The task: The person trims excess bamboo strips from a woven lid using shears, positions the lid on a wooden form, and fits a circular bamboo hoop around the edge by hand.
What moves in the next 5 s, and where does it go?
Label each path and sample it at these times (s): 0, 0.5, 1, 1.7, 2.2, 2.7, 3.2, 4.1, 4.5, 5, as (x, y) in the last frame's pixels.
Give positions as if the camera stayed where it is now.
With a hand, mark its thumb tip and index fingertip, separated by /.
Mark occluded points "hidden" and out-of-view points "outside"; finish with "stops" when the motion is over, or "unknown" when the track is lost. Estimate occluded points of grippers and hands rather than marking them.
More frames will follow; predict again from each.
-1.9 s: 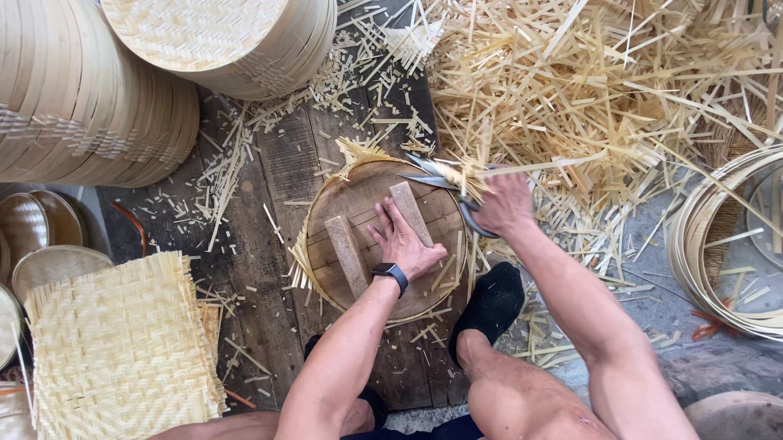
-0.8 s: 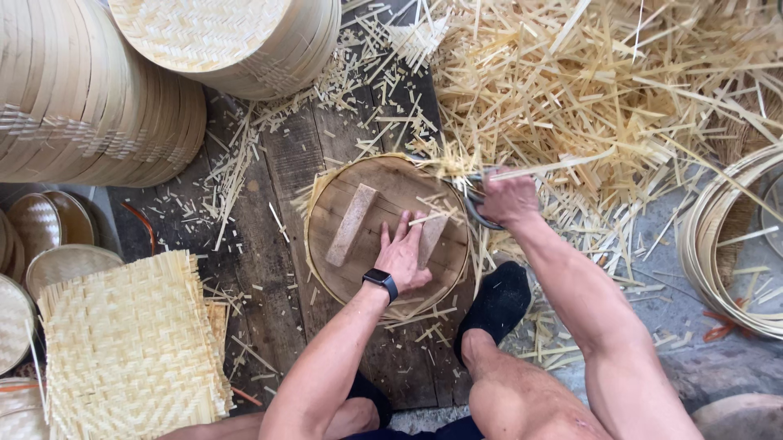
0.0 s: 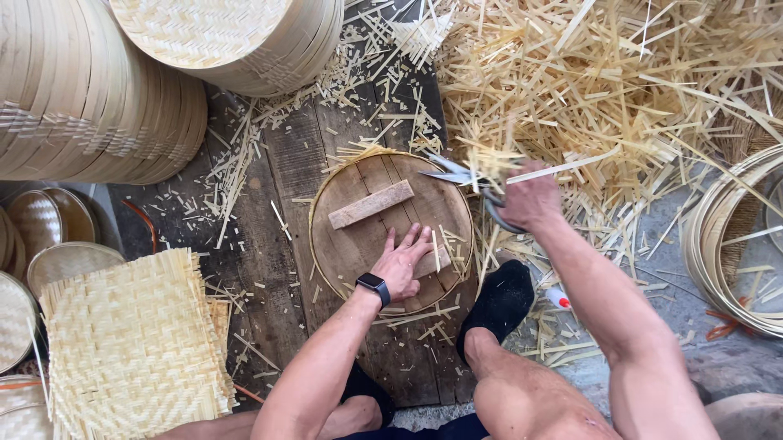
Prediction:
metal shears: (477, 186) (477, 183) (476, 187) (465, 184) (467, 185) (468, 184) (561, 177) stops
left hand: (410, 285)/(431, 245) (394, 290)/(431, 259) (403, 199)/(348, 213) (434, 210)/(363, 206) (445, 240)/(378, 202) (442, 267)/(397, 202) (406, 154)/(398, 148) (336, 181)/(331, 183) (332, 200)/(325, 200) (324, 248)/(322, 249)
right hand: (491, 195)/(520, 188) (489, 183)/(516, 175) (489, 195)/(516, 179) (487, 179)/(498, 174) (472, 192)/(498, 177) (494, 178)/(504, 180) (533, 208)/(557, 189) (464, 245)/(472, 241) (468, 250)/(473, 244) (470, 246)/(475, 245)

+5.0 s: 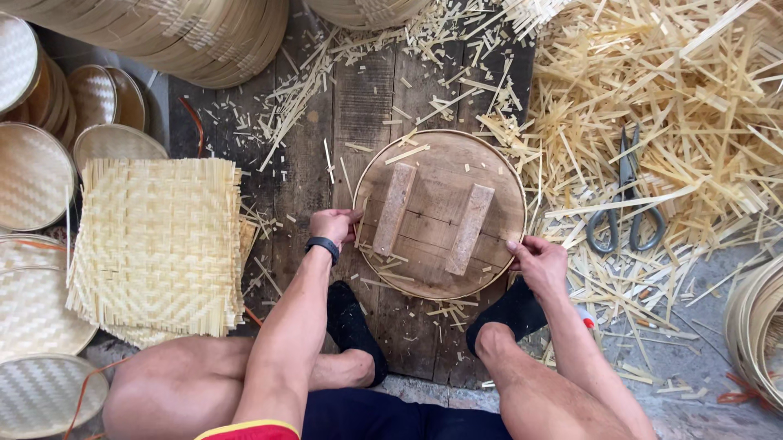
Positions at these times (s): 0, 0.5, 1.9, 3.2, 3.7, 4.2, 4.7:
round wooden form: (439, 214) (450, 178) (501, 189) (529, 226) (495, 204) (457, 182) (457, 182)
round woven bamboo lid: (439, 214) (448, 178) (514, 127) (426, 174) (467, 184) (480, 146) outside
left hand: (359, 211)/(355, 212) (417, 261)/(411, 259) (441, 186)/(437, 136) (327, 133)/(331, 154) (464, 160)/(440, 130) (487, 256)/(505, 230) (403, 79)/(404, 69)
right hand: (511, 244)/(514, 244) (515, 232)/(522, 235) (487, 188)/(484, 159) (531, 245)/(511, 246) (524, 266)/(527, 275) (524, 256)/(527, 263) (524, 255)/(527, 260)

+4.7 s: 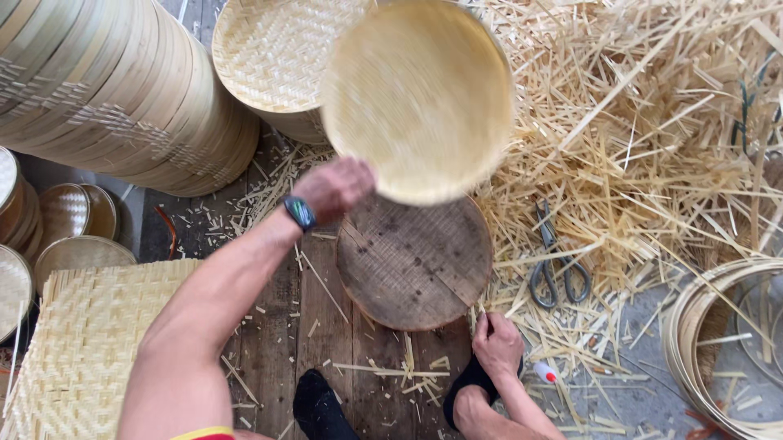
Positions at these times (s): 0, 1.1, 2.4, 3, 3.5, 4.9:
round woven bamboo lid: (417, 100) (288, 33) (282, 40) stops
square woven bamboo mat: (98, 354) (98, 354) (100, 396) (98, 387) outside (439, 280)
left hand: (366, 173)/(367, 166) (301, 109)/(313, 85) (213, 385)/(170, 383) (201, 390)/(172, 388) (95, 430)/(74, 415) (353, 286)/(346, 286)
right hand: (483, 315)/(487, 321) (486, 311)/(490, 317) (483, 317)/(490, 316) (481, 332)/(483, 327) (482, 335)/(483, 331) (500, 302)/(535, 280)

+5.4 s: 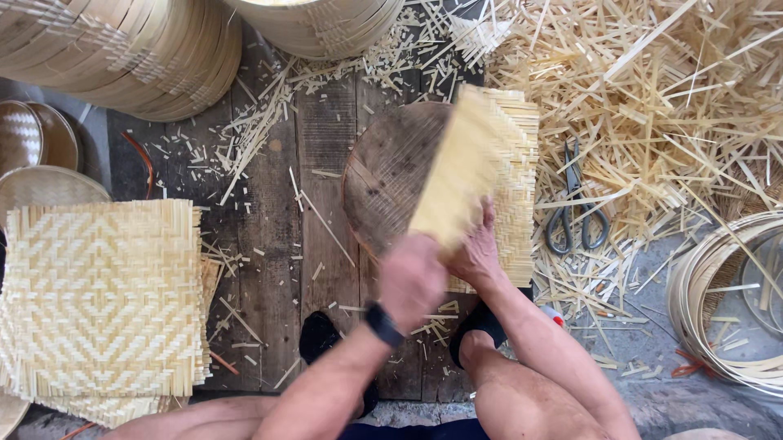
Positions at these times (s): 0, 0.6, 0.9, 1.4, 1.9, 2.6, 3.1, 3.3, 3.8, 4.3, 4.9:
square woven bamboo mat: (475, 183) (438, 185) (483, 211) (432, 187) (421, 190) (417, 195) (429, 203) (430, 182) stops
thin bamboo hoop: hidden hidden hidden hidden hidden hidden outside outside outside (487, 198) (495, 378)
left hand: (429, 251)/(429, 252) (355, 204)/(350, 205) (461, 291)/(466, 279) (351, 199)/(339, 192) (338, 200)/(325, 191) (393, 279)/(393, 277) (399, 277)/(397, 280) (425, 325)/(423, 321) (507, 225)/(518, 208) (516, 233)/(530, 219) (412, 223)/(429, 281)
right hand: (425, 236)/(432, 195) (428, 240)/(436, 198) (426, 245)/(434, 200) (503, 201)/(536, 181) (508, 203)/(516, 200) (539, 216)/(554, 211) (683, 346)/(687, 344) (749, 372)/(748, 359) outside (546, 286)/(566, 254) (427, 294)/(425, 287)

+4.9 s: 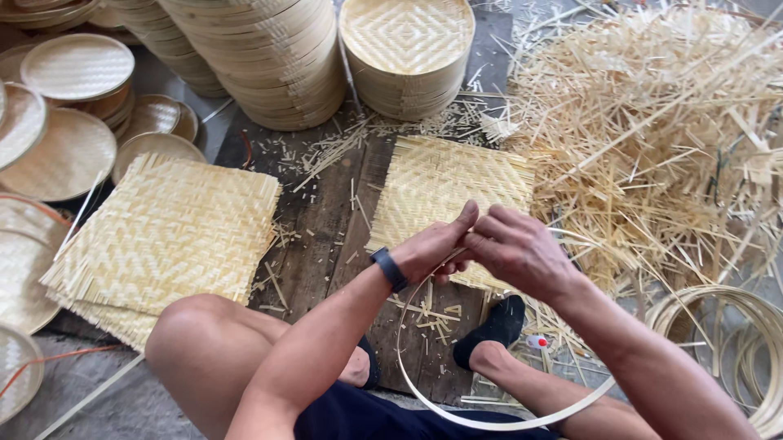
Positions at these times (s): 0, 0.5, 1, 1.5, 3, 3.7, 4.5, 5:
square woven bamboo mat: (453, 205) (453, 205) (453, 205) (453, 205) (453, 205) (453, 205) (453, 205) (470, 205)
thin bamboo hoop: (508, 328) (504, 316) (486, 211) (491, 239) (461, 216) (461, 217) (457, 219) (464, 212)
left hand: (466, 204)/(464, 256) (463, 193)/(463, 237) (381, 145)/(387, 168) (417, 147)/(405, 169) (391, 211)/(385, 205) (394, 207)/(389, 205) (394, 205)/(387, 197) (469, 151)/(459, 154)
right hand: (468, 253)/(470, 244) (469, 231)/(480, 212) (617, 192)/(581, 202) (618, 206)/(602, 235) (527, 242)/(535, 238) (525, 245)/(532, 244) (503, 247)/(525, 231) (443, 279)/(445, 234)

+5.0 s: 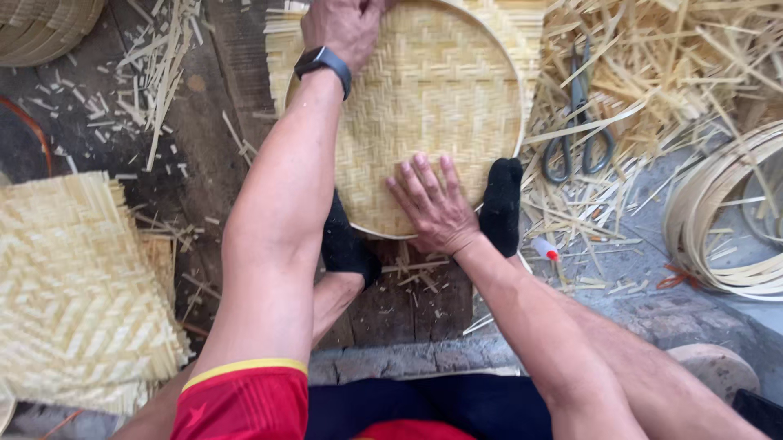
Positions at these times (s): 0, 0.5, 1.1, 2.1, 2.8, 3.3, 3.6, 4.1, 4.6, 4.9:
square woven bamboo mat: (410, 112) (413, 105) (405, 123) (405, 129) (398, 129) (396, 141) stops
thin bamboo hoop: (406, 116) (406, 105) (405, 119) (403, 128) (396, 127) (396, 140) stops
left hand: outside/(370, 1) outside outside/(386, 15) (391, 1)/(366, 32) outside/(374, 23) outside (304, 60)/(306, 98) (267, 91)/(280, 118) (247, 143)/(264, 163) (279, 129)/(279, 135)
right hand: (404, 221)/(386, 170) (360, 217)/(367, 173) outside/(434, 15) (475, 22)/(470, 77) (464, 3)/(467, 44) (342, 2)/(361, 20) (339, 17)/(370, 52) (466, 69)/(469, 53) (610, 219)/(616, 206) (502, 181)/(512, 166)

